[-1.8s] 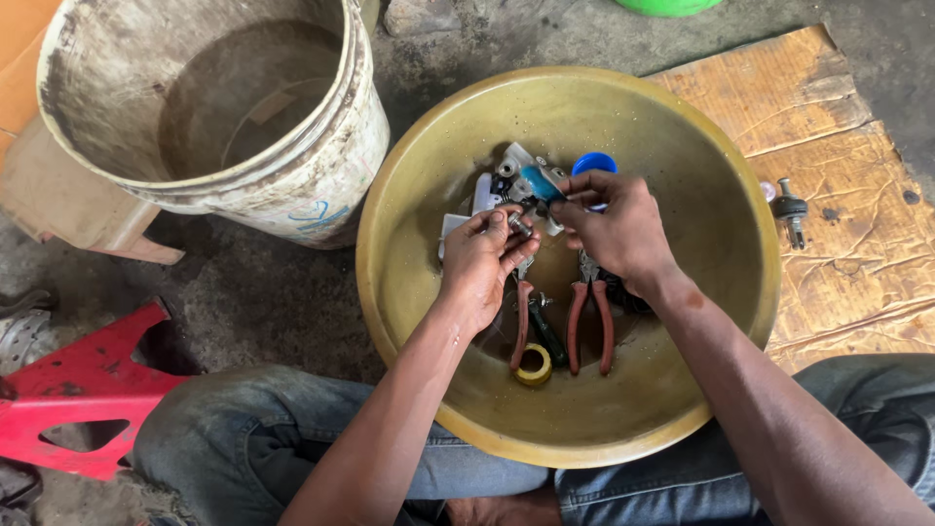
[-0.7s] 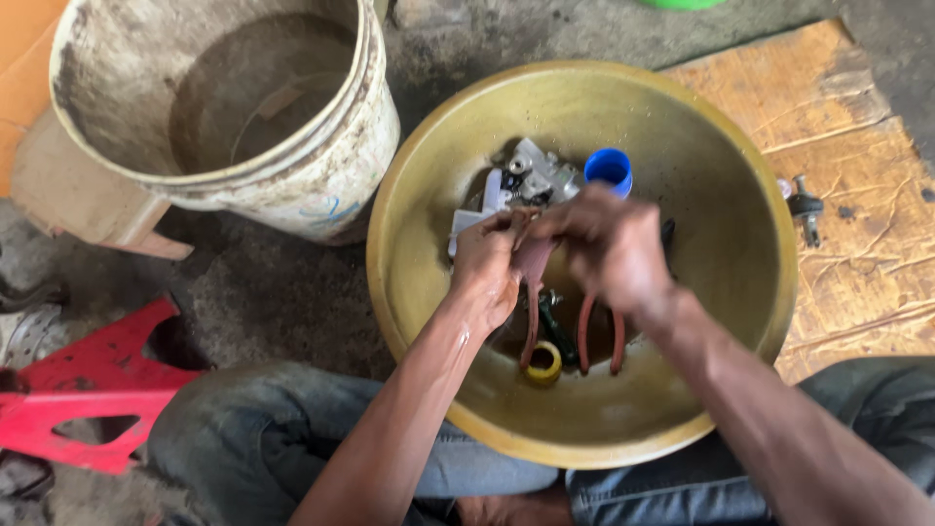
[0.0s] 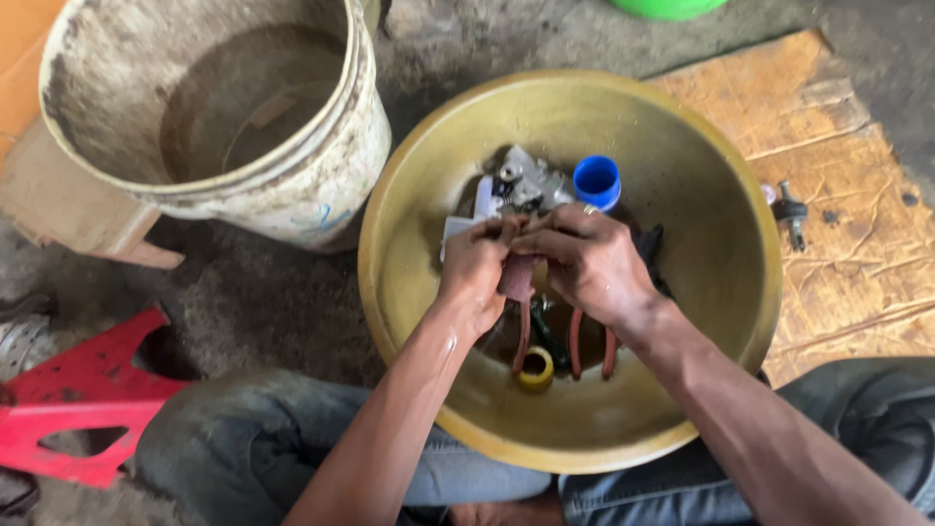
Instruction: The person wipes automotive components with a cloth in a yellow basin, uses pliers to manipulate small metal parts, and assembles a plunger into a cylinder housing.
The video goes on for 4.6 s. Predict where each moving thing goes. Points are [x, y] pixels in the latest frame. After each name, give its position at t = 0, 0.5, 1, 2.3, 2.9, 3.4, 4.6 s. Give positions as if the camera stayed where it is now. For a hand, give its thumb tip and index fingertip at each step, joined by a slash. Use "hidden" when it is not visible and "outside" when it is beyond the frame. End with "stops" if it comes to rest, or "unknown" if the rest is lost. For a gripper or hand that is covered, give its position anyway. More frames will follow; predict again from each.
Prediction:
blue and maroon sandpaper piece: [517, 276] [549, 241] [570, 337] stops
black cloth: [650, 251] [650, 251] [650, 251] [600, 268] [532, 256] [518, 231] [647, 307]
left hand: [514, 224]/[524, 225] [511, 226]/[523, 222] [501, 219]/[509, 219] [535, 343]/[551, 332] [524, 243]/[546, 250] [533, 253]/[546, 263] [496, 213]/[523, 225]
right hand: [557, 260]/[525, 245] [588, 227]/[561, 209] [625, 279]/[585, 277] [612, 290]/[565, 243] [530, 238]/[517, 230] [512, 261]/[511, 247] [595, 244]/[661, 184]

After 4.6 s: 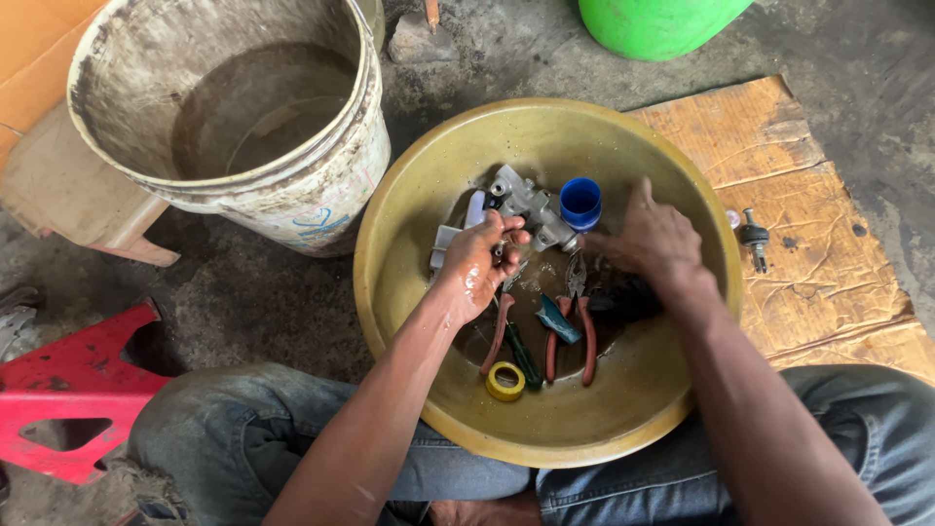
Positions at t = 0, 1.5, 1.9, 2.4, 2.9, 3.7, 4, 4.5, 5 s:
blue plastic cup: [580, 203] [310, 167] [241, 66] [535, 248] [555, 222] [581, 212] stops
small metal piston: [500, 248] hidden hidden hidden hidden [505, 254] [511, 239] [513, 252] [510, 274]
left hand: [494, 212]/[517, 225] [469, 221]/[479, 222] [445, 202]/[464, 221] [517, 246]/[520, 257] [519, 244]/[530, 269] [507, 249]/[522, 243] [502, 239]/[517, 234] [512, 262]/[522, 247] [504, 267]/[533, 252]
right hand: [583, 245]/[645, 194] [320, 159]/[305, 154] [239, 89]/[227, 1] [540, 293]/[502, 215] [544, 264]/[533, 191] [584, 226]/[600, 168] [517, 261]/[520, 231] [522, 265]/[507, 241] [514, 279]/[500, 250]

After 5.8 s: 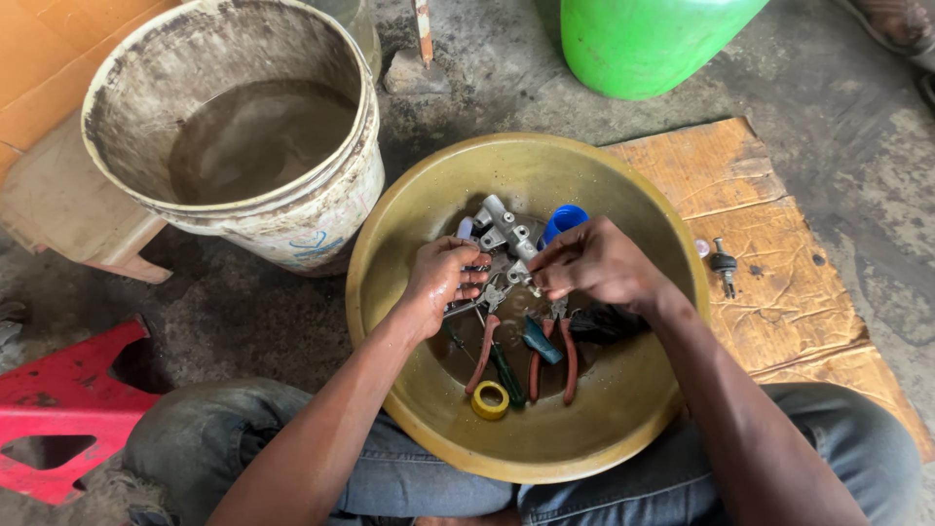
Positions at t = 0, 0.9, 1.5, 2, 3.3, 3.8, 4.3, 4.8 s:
black cloth: [608, 321] [608, 321] [608, 321] [580, 288] [608, 336] stops
white plastic reservoir: [462, 238] [462, 238] [462, 238] [424, 230] [434, 293] stops
metal cylinder housing: [511, 235] [511, 235] [511, 235] [511, 235] [511, 235] [511, 235] [527, 239] [505, 256]
left hand: [474, 251]/[476, 254] [483, 257]/[481, 256] [471, 286]/[478, 277] [455, 264]/[456, 271] [337, 284]/[359, 251] [431, 249]/[437, 246] [476, 246]/[481, 213] [448, 262]/[458, 242]
right hand: [547, 280]/[537, 267] [674, 223]/[684, 214] [599, 310]/[606, 294] [595, 292]/[581, 265] [586, 322]/[576, 281] [586, 317]/[577, 282] [590, 310]/[585, 293] [602, 318]/[581, 288]

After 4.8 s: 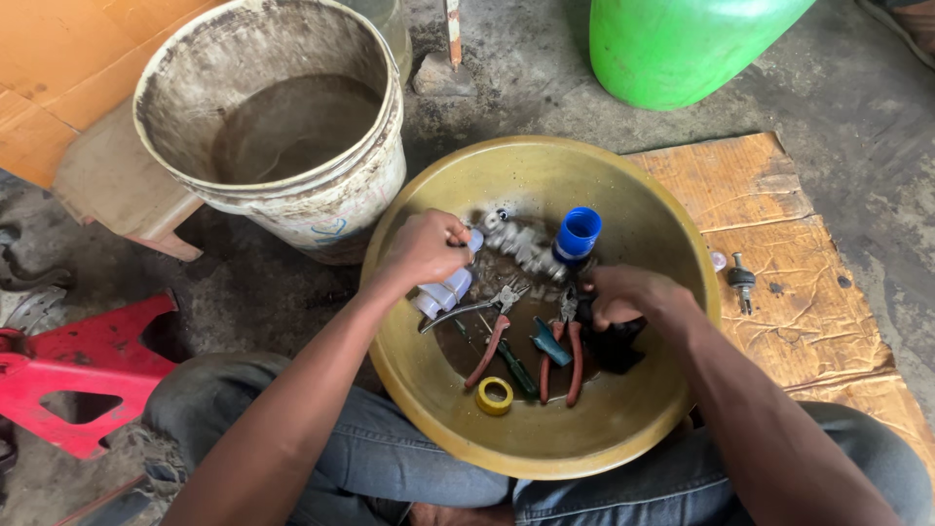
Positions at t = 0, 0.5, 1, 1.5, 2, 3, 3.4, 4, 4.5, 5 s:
black cloth: [614, 336] [582, 300] [501, 243] [512, 281] [532, 252] [551, 277] [608, 313] [598, 316] [600, 323] [602, 330]
white plastic reservoir: [443, 289] [443, 289] [443, 289] [443, 289] [443, 289] [443, 289] [443, 289] [443, 289] [448, 280] [438, 312]
dark ribbed metal plunger: hidden [483, 277] [498, 290] [491, 282] [479, 273] [451, 250] [417, 256] [367, 265] [326, 273] [326, 273]
left hand: [457, 256]/[468, 238] [477, 233]/[496, 240] [514, 251]/[526, 274] [500, 256]/[505, 253] [500, 243]/[508, 244] [463, 230]/[465, 212] [336, 267]/[381, 269] [348, 255]/[354, 248] [476, 255]/[486, 221] [447, 279]/[445, 268]
right hand: [604, 319]/[585, 289] [587, 315]/[573, 282] [464, 255]/[475, 263] [516, 310]/[487, 266] [511, 260]/[513, 252] [555, 300]/[565, 279] [597, 307]/[615, 291] [592, 309]/[608, 287] [596, 313]/[601, 294] [592, 316]/[599, 301]

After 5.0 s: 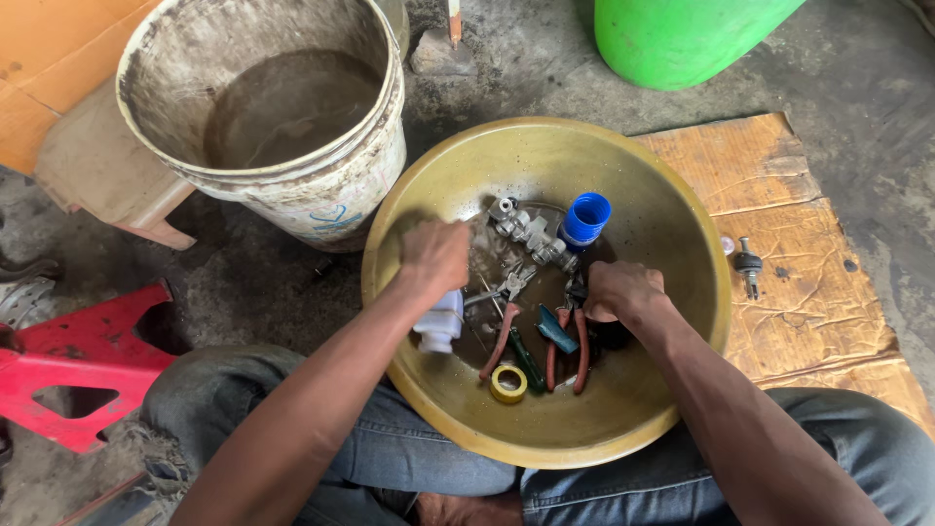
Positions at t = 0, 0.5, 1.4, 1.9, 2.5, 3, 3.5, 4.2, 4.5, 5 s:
black cloth: [605, 324] [604, 324] [600, 333] [597, 282] [580, 273] [574, 271] [539, 249] [548, 244] [516, 261] [538, 259]
white plastic reservoir: [441, 314] [459, 329] stops
bunch of small metal bolts: hidden hidden hidden hidden hidden [492, 260] [504, 281] [506, 266] [506, 259] [508, 249]
left hand: [446, 272]/[443, 261] [482, 264]/[488, 264] [370, 239]/[387, 230] [457, 280]/[458, 263] [448, 284]/[449, 269] [497, 259]/[508, 250] [503, 270]/[511, 262] [508, 254]/[522, 242] [500, 252]/[503, 269] [507, 239]/[512, 242]
right hand: [595, 309]/[602, 294] [598, 310]/[601, 296] [594, 310]/[595, 296] [591, 303]/[598, 282] [594, 307]/[593, 277] [565, 303]/[558, 258] [517, 281]/[520, 229] [533, 241]/[540, 208] [507, 274]/[506, 234] [525, 254]/[546, 235]

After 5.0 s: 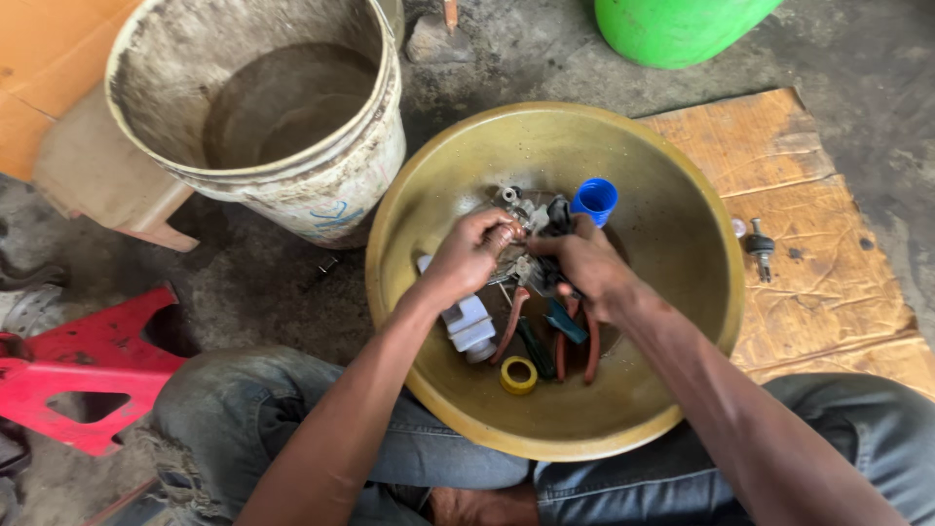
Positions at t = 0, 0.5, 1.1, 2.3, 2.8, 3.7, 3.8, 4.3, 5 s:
black cloth: [546, 248] [609, 286] [626, 315] [521, 265] [563, 249] [557, 229] [561, 253] [534, 257] [618, 310]
bunch of small metal bolts: [514, 238] hidden hidden hidden hidden [525, 198] [525, 198] [511, 222] [475, 244]
left hand: [513, 228]/[519, 232] [499, 304]/[497, 295] [498, 296]/[508, 286] [518, 243]/[521, 255] [549, 254]/[545, 235] [527, 221]/[522, 257] [528, 217]/[528, 237] [515, 230]/[512, 257] [477, 204]/[490, 218]
right hand: [533, 243]/[553, 223] [611, 279]/[622, 255] [606, 305]/[610, 278] [542, 273]/[541, 250] [554, 233]/[538, 218] [528, 248]/[542, 219] [542, 232]/[542, 209] [524, 266]/[530, 245] [609, 294]/[611, 270]

